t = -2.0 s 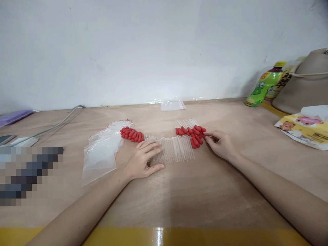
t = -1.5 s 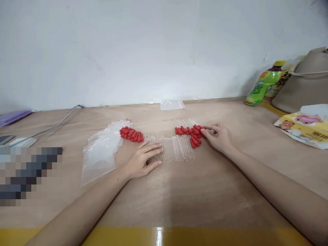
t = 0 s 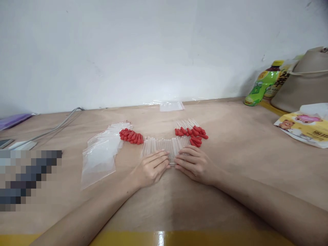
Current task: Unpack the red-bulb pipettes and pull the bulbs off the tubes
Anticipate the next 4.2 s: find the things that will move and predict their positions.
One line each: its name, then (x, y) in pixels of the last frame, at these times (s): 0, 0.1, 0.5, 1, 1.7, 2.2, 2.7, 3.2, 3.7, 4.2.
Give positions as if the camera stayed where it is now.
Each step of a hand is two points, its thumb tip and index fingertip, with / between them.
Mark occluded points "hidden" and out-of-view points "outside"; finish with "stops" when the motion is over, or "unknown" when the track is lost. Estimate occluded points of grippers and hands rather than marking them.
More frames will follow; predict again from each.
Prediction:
clear pipette tube: (172, 164) (171, 164) (171, 163) (154, 141) hidden hidden hidden hidden hidden hidden
red rubber bulb: hidden hidden hidden hidden hidden hidden (196, 128) (191, 137) (181, 156) hidden
clear pipette tube: hidden hidden hidden hidden hidden hidden (190, 123) (179, 132) (170, 157) (172, 161)
left hand: (168, 166)/(172, 164) (168, 166)/(172, 164) (167, 166)/(171, 165) (148, 146)/(152, 141) (159, 158)/(163, 146) (161, 163)/(163, 153) (161, 163)/(164, 150) (158, 155)/(159, 138) (165, 161)/(170, 155) (167, 163)/(172, 160)
right hand: (177, 166)/(174, 163) (178, 167)/(174, 164) (183, 166)/(177, 165) (206, 137)/(203, 133) (207, 135)/(203, 132) (205, 135)/(203, 134) (196, 128)/(197, 129) (198, 140)/(194, 137) (187, 158)/(182, 153) (179, 161)/(174, 159)

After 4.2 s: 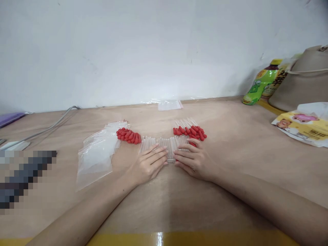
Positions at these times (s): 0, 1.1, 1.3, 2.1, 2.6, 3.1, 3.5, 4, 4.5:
clear pipette tube: (171, 161) (166, 154) (159, 143) hidden hidden hidden hidden hidden hidden
red rubber bulb: hidden hidden hidden hidden hidden (194, 127) (181, 143) (178, 159) (189, 146)
clear pipette tube: hidden hidden hidden hidden hidden (187, 122) (166, 139) (170, 158) (171, 161)
left hand: (165, 163)/(170, 160) (158, 158)/(162, 155) (150, 148)/(156, 142) (163, 161)/(168, 150) (161, 161)/(167, 150) (160, 160)/(165, 149) (156, 153)/(159, 139) (165, 160)/(169, 155) (167, 162)/(170, 159)
right hand: (177, 161)/(173, 159) (195, 157)/(187, 154) (204, 139)/(200, 134) (201, 137)/(201, 135) (196, 134)/(196, 130) (197, 127)/(196, 127) (189, 145)/(184, 143) (177, 163)/(174, 155) (177, 162)/(173, 161)

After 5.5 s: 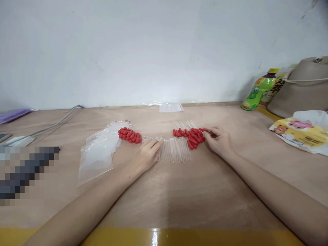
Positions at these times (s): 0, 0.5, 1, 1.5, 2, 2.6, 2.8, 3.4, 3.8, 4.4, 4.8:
red rubber bulb: hidden hidden (193, 128) (194, 123) (184, 148) hidden hidden hidden hidden hidden hidden
clear pipette tube: hidden hidden (188, 123) (189, 114) (174, 147) (174, 156) (175, 156) (161, 141) (161, 142) hidden hidden
left hand: (158, 147)/(165, 143) (169, 159)/(169, 145) (168, 158)/(170, 148) (168, 158)/(170, 148) (167, 153)/(173, 143) (169, 157)/(174, 156) (169, 157)/(173, 156) (155, 146)/(158, 143) (159, 145)/(164, 144) (172, 162)/(172, 147) (170, 163)/(172, 151)
right hand: (205, 132)/(203, 129) (201, 134)/(200, 134) (194, 127)/(196, 129) (194, 120)/(196, 124) (184, 150)/(181, 148) (182, 157)/(177, 155) (184, 157)/(179, 156) (200, 137)/(197, 134) (207, 129)/(208, 128) (207, 134)/(206, 134) (201, 130)/(202, 132)

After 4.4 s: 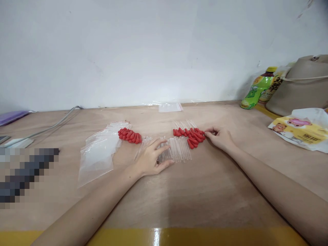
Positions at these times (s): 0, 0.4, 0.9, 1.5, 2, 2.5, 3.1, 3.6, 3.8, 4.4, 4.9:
red rubber bulb: hidden hidden (199, 129) (183, 146) (178, 151) hidden hidden (205, 128) (211, 123) (206, 130) hidden
clear pipette tube: hidden hidden (193, 124) (171, 144) (169, 151) (172, 153) (172, 156) (159, 138) (161, 138) hidden hidden
left hand: (172, 162)/(172, 147) (171, 163)/(172, 151) (170, 162)/(170, 149) (163, 149)/(168, 139) (167, 153)/(170, 147) (169, 155)/(172, 151) (168, 158)/(171, 156) (155, 143)/(160, 138) (155, 143)/(162, 137) (169, 156)/(169, 144) (166, 152)/(168, 144)
right hand: (206, 133)/(205, 133) (200, 129)/(202, 131) (201, 128)/(201, 129) (187, 147)/(187, 146) (183, 151)/(182, 150) (175, 156)/(172, 152) (180, 157)/(176, 156) (206, 129)/(203, 128) (211, 125)/(208, 122) (205, 131)/(205, 131) (204, 126)/(204, 128)

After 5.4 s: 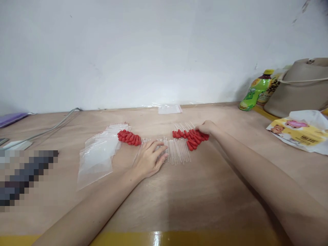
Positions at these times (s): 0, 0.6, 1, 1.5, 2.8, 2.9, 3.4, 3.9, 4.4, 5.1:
red rubber bulb: (197, 130) (202, 121) (185, 155) hidden hidden hidden (208, 130) (207, 128) (205, 134) hidden
clear pipette tube: hidden (197, 110) (174, 153) (175, 159) (177, 164) (177, 162) (156, 141) (154, 144) hidden hidden
left hand: (165, 155)/(169, 148) (165, 155)/(169, 145) (167, 155)/(173, 146) (172, 162)/(175, 160) (170, 166)/(174, 165) (170, 165)/(175, 163) (150, 146)/(153, 143) (152, 149)/(157, 145) (163, 165)/(163, 147) (162, 164)/(162, 146)
right hand: (196, 129)/(199, 132) (199, 115)/(198, 117) (184, 156)/(181, 154) (180, 161)/(178, 158) (192, 165)/(184, 163) (192, 163)/(185, 161) (207, 133)/(204, 130) (208, 130)/(209, 129) (205, 132)/(203, 133) (194, 128)/(196, 130)

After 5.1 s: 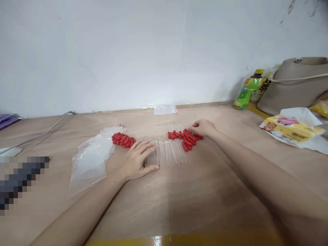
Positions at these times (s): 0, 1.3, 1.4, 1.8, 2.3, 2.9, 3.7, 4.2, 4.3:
red rubber bulb: (189, 131) (182, 159) (181, 161) (188, 152) (196, 142) (205, 130) (199, 128) (202, 132) hidden
clear pipette tube: (182, 126) (174, 159) (175, 161) (174, 165) (174, 166) (159, 140) (167, 150) hidden hidden
left hand: (157, 166)/(158, 148) (170, 162)/(173, 159) (170, 163)/(173, 160) (170, 167)/(174, 167) (167, 169)/(172, 168) (152, 146)/(157, 141) (168, 159)/(170, 147) (169, 167)/(171, 153) (169, 167)/(170, 153)
right hand: (189, 128)/(192, 130) (181, 162)/(178, 155) (179, 163)/(177, 156) (181, 167)/(178, 163) (186, 167)/(180, 164) (204, 134)/(202, 130) (202, 130)/(203, 127) (201, 130)/(202, 132) (202, 129)/(203, 132)

